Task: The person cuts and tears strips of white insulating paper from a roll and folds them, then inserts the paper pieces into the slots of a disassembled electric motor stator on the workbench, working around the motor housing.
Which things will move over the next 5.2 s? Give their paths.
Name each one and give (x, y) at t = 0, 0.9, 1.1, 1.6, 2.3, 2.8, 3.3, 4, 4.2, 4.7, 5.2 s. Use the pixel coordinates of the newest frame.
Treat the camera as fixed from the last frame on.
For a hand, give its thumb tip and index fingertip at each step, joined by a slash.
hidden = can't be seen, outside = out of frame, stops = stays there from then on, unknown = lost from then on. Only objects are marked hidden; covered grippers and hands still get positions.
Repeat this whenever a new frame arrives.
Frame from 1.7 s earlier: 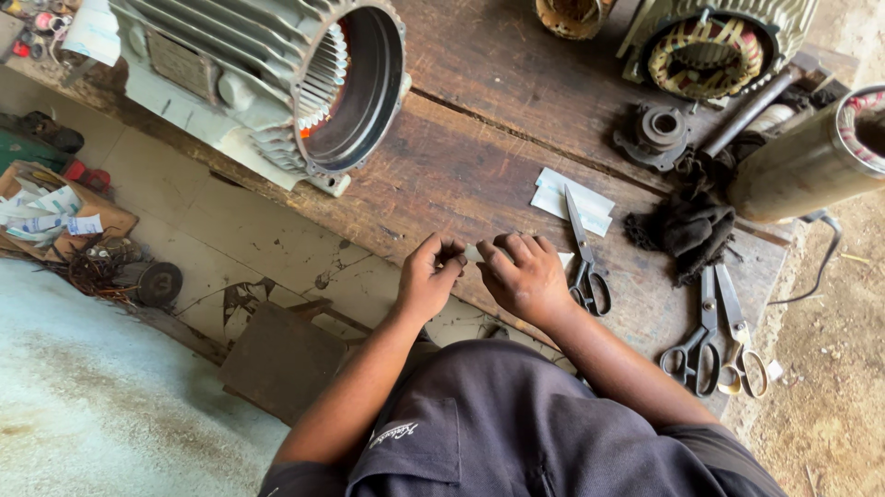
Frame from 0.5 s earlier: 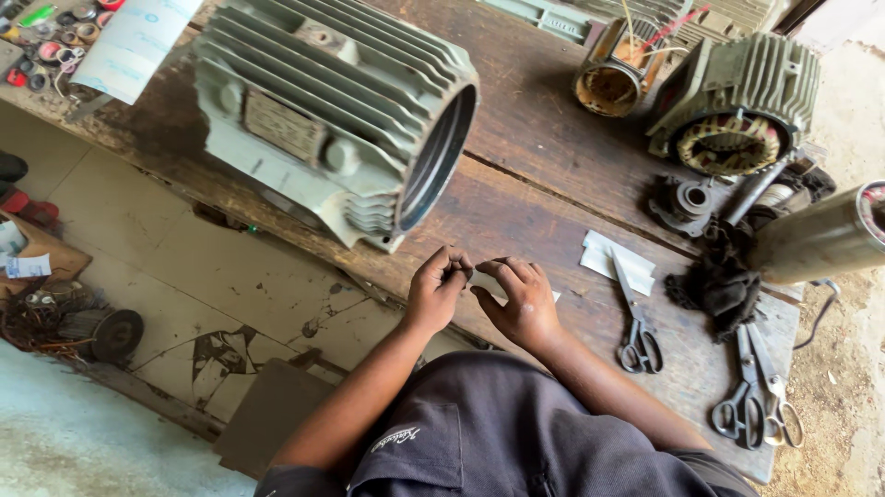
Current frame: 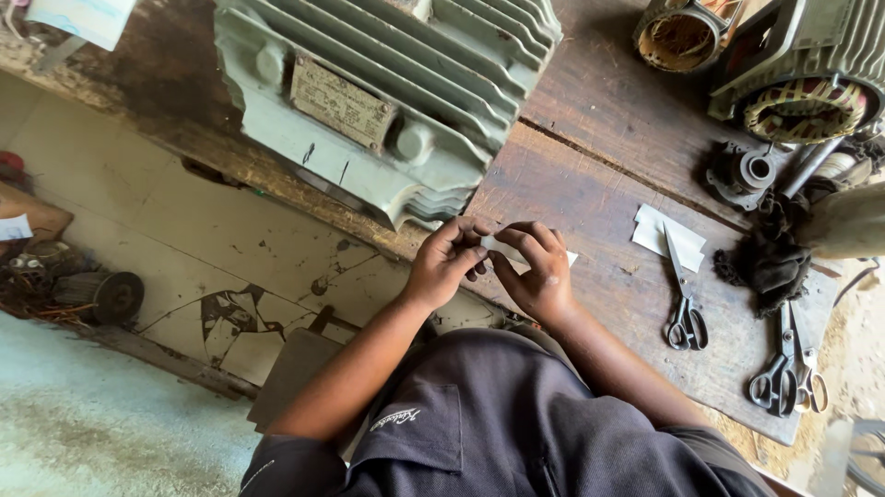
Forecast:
folded white insulating paper strip: (506, 250) (534, 215) (532, 207) (491, 170) (473, 166) (474, 173) (455, 165) (426, 153) (414, 153) (411, 150) (400, 147)
left hand: (482, 248)/(484, 234) (509, 219)/(505, 205) (489, 221)/(484, 206) (480, 229)/(477, 218) (477, 242)/(475, 228) (479, 244)/(478, 231) (484, 245)/(481, 234) (478, 242)/(475, 231) (475, 244)/(472, 233) stops
right hand: (495, 255)/(498, 237) (524, 221)/(532, 200) (516, 209)/(524, 191) (428, 158)/(428, 135) (411, 154)/(412, 139) (410, 159)/(410, 141) (425, 172)/(421, 154) (431, 175)/(433, 162) (425, 175)/(426, 167) (422, 172)/(428, 162) (413, 166)/(413, 160)

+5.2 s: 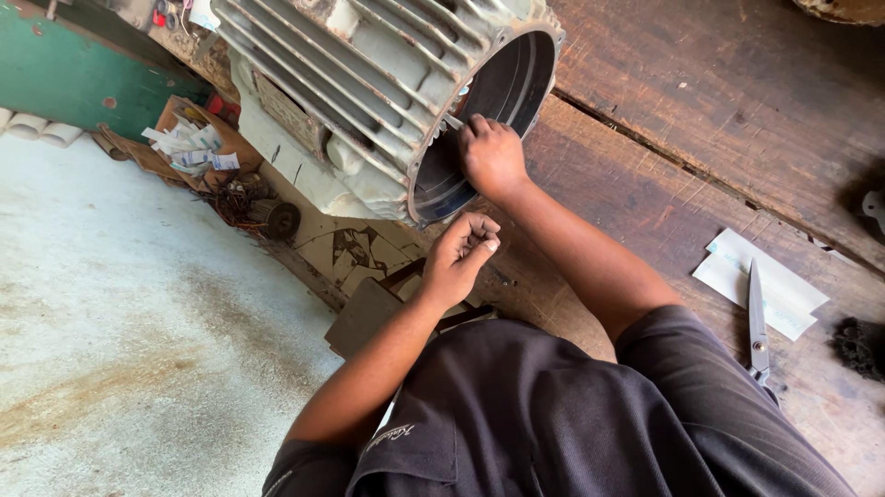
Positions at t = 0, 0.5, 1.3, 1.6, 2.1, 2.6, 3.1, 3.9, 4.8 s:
left hand: (493, 243)/(495, 233) (495, 245)/(497, 235) (497, 244)/(499, 235) (497, 240)/(499, 232) (495, 242)/(497, 234) (497, 244)/(499, 236) (493, 244)/(494, 236) (495, 261)/(498, 252) (315, 269)/(312, 238)
right hand: (466, 144)/(467, 137) (468, 152)/(468, 131) (470, 135)/(480, 122) (465, 132)/(472, 121) (461, 131)/(464, 116) (458, 126)/(459, 113) (455, 130)/(457, 120) (501, 177)/(509, 175) (348, 249)/(338, 223)

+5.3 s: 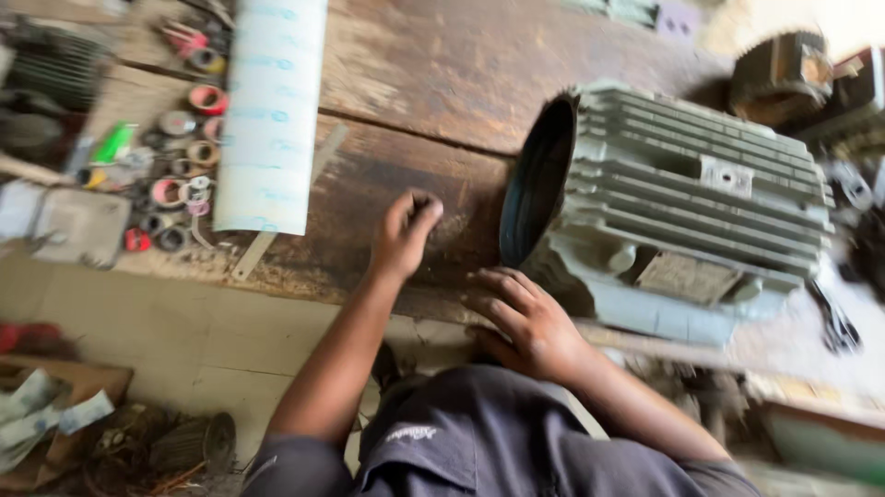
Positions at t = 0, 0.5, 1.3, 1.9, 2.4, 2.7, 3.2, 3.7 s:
left hand: (448, 212)/(447, 213) (562, 236)/(560, 241) (589, 255)/(585, 267) (581, 253)/(584, 269) (578, 249)/(575, 259) (535, 223)/(534, 228) (538, 235)/(533, 241) (617, 346)/(607, 335)
right hand: (474, 336)/(470, 303) (440, 321)/(439, 294) (433, 333)/(448, 313) (425, 320)/(440, 304) (440, 337)/(452, 318) (470, 318)/(483, 298) (597, 329)/(612, 311) (625, 340)/(658, 305)

